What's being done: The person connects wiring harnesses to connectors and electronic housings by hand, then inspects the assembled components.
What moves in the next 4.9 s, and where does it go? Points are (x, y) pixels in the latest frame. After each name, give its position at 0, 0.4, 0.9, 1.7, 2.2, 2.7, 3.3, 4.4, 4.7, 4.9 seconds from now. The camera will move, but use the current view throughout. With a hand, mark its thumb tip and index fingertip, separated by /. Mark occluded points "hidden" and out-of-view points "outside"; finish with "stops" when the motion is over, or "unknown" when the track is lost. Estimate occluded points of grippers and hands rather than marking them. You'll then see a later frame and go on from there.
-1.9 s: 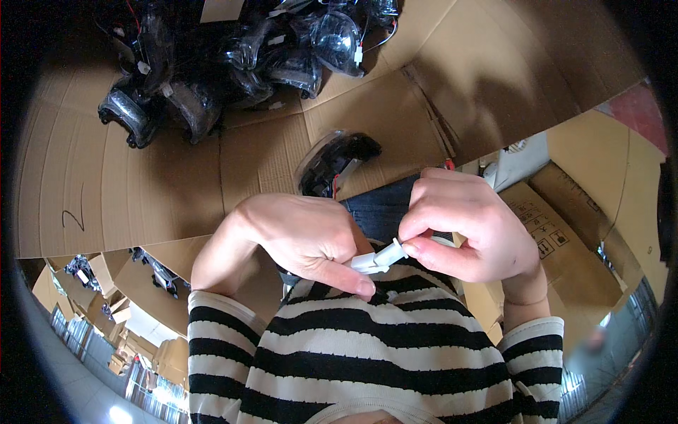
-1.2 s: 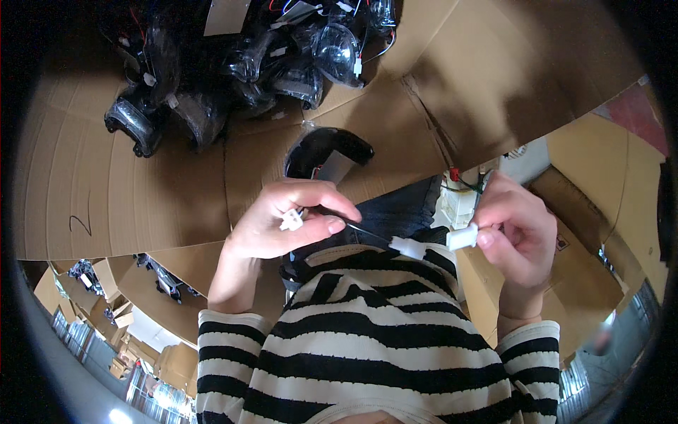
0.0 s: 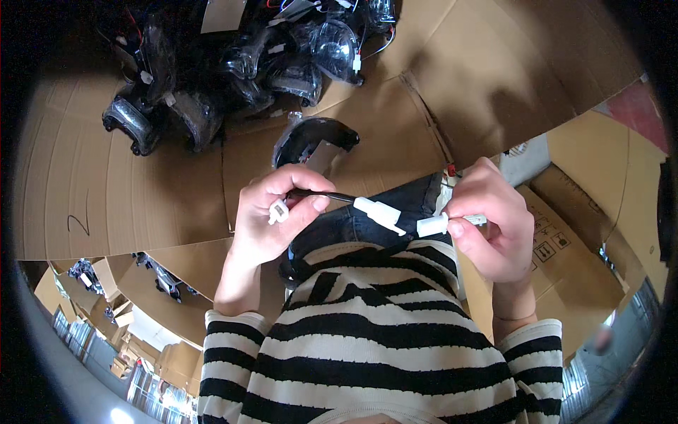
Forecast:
white test connector with lead: (432, 226) (415, 227) (430, 237) (392, 231) (384, 240) (354, 234) (344, 240) (393, 205) (383, 210) (366, 202)
black lamp housing with wires: (312, 144) (313, 143) (311, 162) (157, 283) (165, 286) stops
black lamp housing with wires: hidden hidden hidden hidden hidden (207, 147) (287, 135) (300, 130) stops
left hand: (326, 204)/(328, 189) (333, 211)/(337, 203) (332, 255)/(333, 247) (180, 244)/(170, 241) (274, 126)/(271, 124) (262, 180)/(260, 167) (319, 230)/(321, 215) (343, 180)/(343, 174) (344, 190)/(352, 174) (341, 197)/(349, 174)
right hand: (450, 225)/(453, 218) (431, 226)/(439, 217) (442, 230)/(447, 224) (404, 230)/(408, 226) (399, 237)/(403, 235) (369, 234)/(371, 230) (361, 239)/(363, 235) (408, 206)/(410, 207) (398, 208)/(400, 210) (378, 205)/(381, 207)

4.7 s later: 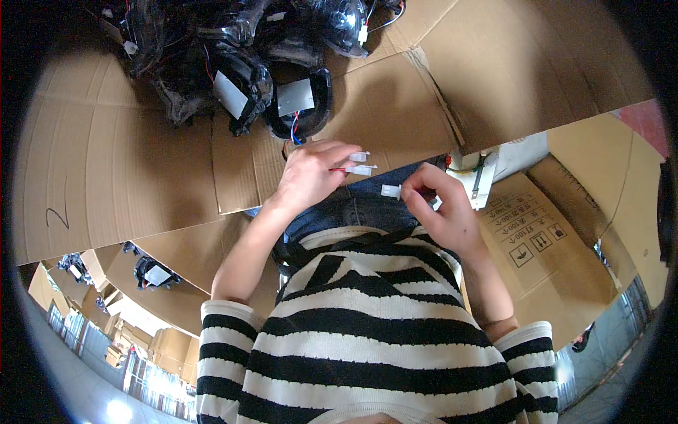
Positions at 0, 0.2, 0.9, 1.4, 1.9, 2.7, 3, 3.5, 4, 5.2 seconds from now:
white test connector with lead: (391, 192) (374, 183) (369, 177) (372, 212) (371, 208) (371, 214) (398, 237) (364, 232) (385, 222) (423, 240)
black lamp housing with wires: (300, 103) (306, 103) (321, 100) (151, 299) (149, 270) stops
black lamp housing with wires: (243, 91) (243, 91) (243, 91) (243, 91) (243, 91) (255, 152) (277, 147) (293, 136) (301, 139) (305, 143)
left hand: (346, 169)/(355, 152) (344, 176)/(355, 152) (341, 171)/(354, 151) (125, 402)/(114, 392) (166, 185)/(147, 175) (248, 154)/(244, 147) (276, 177)/(291, 147) (319, 199)/(341, 154) (325, 199)/(336, 167) (276, 254)/(278, 240)
right hand: (407, 191)/(409, 193) (387, 187)/(390, 189) (374, 182)/(379, 183) (387, 209)/(391, 210) (385, 207)/(390, 209) (391, 212)/(393, 212) (413, 241)/(417, 237) (383, 244)/(391, 236) (402, 232)/(412, 228) (445, 239)/(456, 234)

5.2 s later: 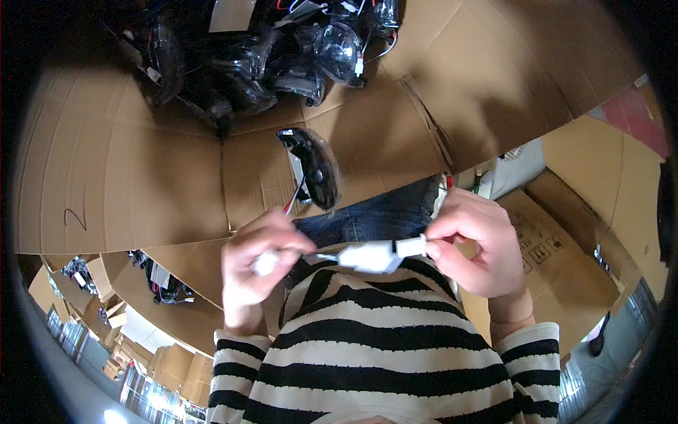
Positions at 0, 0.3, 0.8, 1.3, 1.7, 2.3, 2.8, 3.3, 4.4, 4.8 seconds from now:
white test connector with lead: (411, 247) (401, 240) (386, 245) (379, 249) (368, 245) (359, 250) (373, 219) (423, 230) (418, 223) (439, 226)
black lamp housing with wires: (310, 167) (160, 292) (162, 282) (162, 282) (162, 282) (162, 282) (162, 282) (162, 282) (162, 282) hidden
black lamp housing with wires: hidden hidden (207, 107) (214, 108) (254, 143) (288, 166) (306, 163) (305, 162) (317, 155) (228, 241)
left hand: (284, 263)/(286, 250) (119, 391)/(115, 380) (153, 233)/(143, 224) (196, 92)/(193, 92) (238, 140)/(246, 139) (314, 206)/(322, 183) (330, 226)/(343, 206) (324, 220)/(332, 204) (317, 229)/(325, 223) (143, 351)/(137, 331)
right hand: (431, 246)/(439, 241) (426, 239)/(431, 235) (399, 244)/(404, 241) (395, 248)/(397, 246) (384, 244)/(387, 239) (380, 252)/(383, 243) (395, 220)/(400, 215) (441, 226)/(445, 223) (435, 223)/(447, 221) (448, 226)/(453, 224)

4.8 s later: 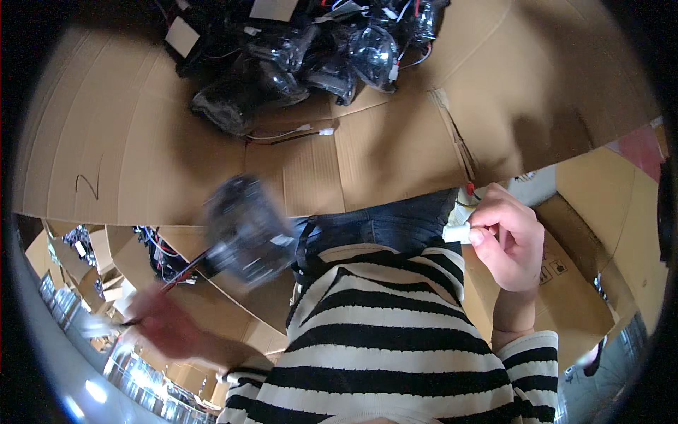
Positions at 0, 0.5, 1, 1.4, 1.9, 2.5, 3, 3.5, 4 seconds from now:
white test connector with lead: (457, 234) (409, 248) (389, 255) (365, 238) (358, 212) (381, 214) (395, 205) (413, 216) (417, 224)
black lamp housing with wires: (249, 230) (164, 256) stops
black lamp housing with wires: (225, 107) (225, 107) (223, 111) (224, 112) (337, 167) (328, 162) (331, 162) (323, 170) (338, 167)
left hand: (146, 332)/(142, 312) (131, 278)/(127, 272) (285, 146)/(284, 136) (281, 149)/(280, 146) (322, 220)/(329, 215) (331, 217)/(336, 216) (334, 205)/(332, 211) (321, 209)/(325, 198) (331, 231)/(338, 227)
right hand: (465, 235)/(469, 233) (432, 244)/(435, 241) (404, 254)/(411, 251) (381, 236)/(385, 234) (373, 215)/(375, 210) (390, 218)/(393, 208) (412, 205)/(417, 204) (429, 218)/(434, 216) (435, 222)/(438, 218)

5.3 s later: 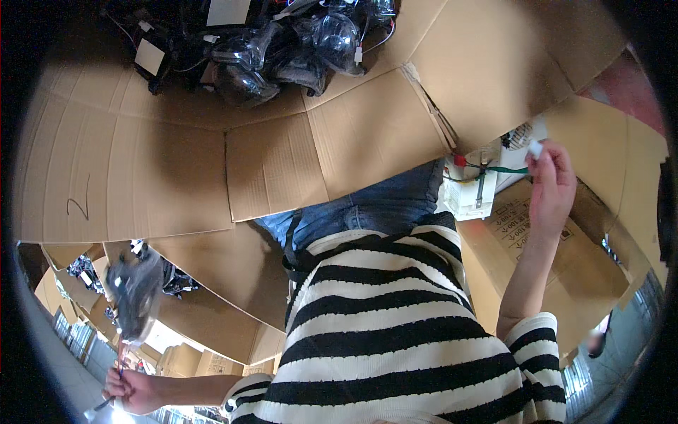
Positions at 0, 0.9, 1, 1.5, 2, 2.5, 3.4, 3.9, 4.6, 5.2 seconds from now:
white test connector with lead: (535, 149) (492, 62) (506, 34) (507, 16) outside outside (492, 107) (417, 260) (360, 238) (318, 218)
black lamp housing with wires: hidden hidden hidden hidden hidden hidden (246, 20) (248, 14) (315, 140) (287, 132)
large cardboard box marked 2: (288, 90) (256, 67) (263, 50) (264, 33) (266, 48) outside (234, 11) (267, 64) stops
left hand: (110, 397)/(114, 393) (138, 175)/(131, 167) (122, 146)/(120, 140) (91, 128)/(92, 125) (107, 129)/(109, 129) (91, 113)/(98, 126) (164, 198)/(164, 190) (231, 32)/(217, 24) (282, 121)/(301, 125) (316, 171)/(308, 133)
right hand: (531, 156)/(528, 149) (505, 66)/(505, 67) (514, 37)/(515, 41) outside/(532, 4) (530, 14)/(533, 19) outside (504, 112)/(504, 112) (435, 259)/(435, 256) (379, 233)/(382, 229) (339, 220)/(340, 209)

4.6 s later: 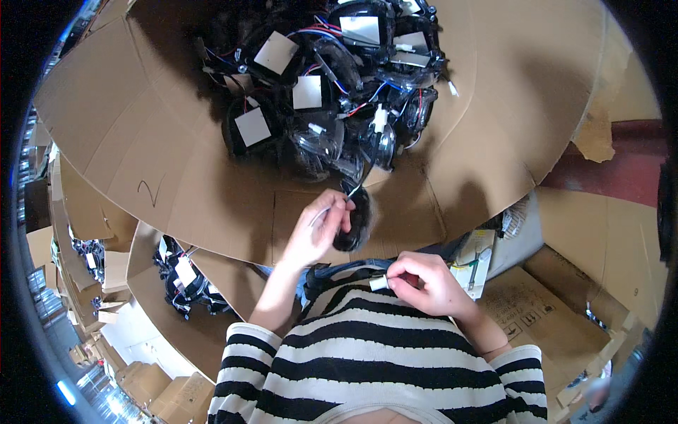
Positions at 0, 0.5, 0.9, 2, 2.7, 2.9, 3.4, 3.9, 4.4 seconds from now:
white test connector with lead: (379, 283) (357, 267) (356, 264) (371, 266) (384, 258) (381, 250) (407, 257) (404, 258) (408, 275)
black lamp housing with wires: (351, 217) (330, 207) (335, 223) (352, 222) (344, 222) (356, 217) (339, 207) (348, 212) (343, 217)
left hand: (342, 203)/(351, 207) (355, 239)/(353, 213) (365, 249)/(368, 222) (357, 278)/(360, 284) (356, 272)/(354, 283) (365, 256)/(360, 273) (363, 242)/(375, 238) (355, 264)/(368, 255) (348, 280)/(360, 271)
right hand: (392, 281)/(394, 279) (369, 270)/(372, 263) (372, 265)/(372, 256) (387, 263)/(389, 257) (398, 260)/(403, 255) (395, 253)/(400, 248) (418, 259)/(420, 261) (414, 259)/(418, 262) (417, 272)/(420, 273)

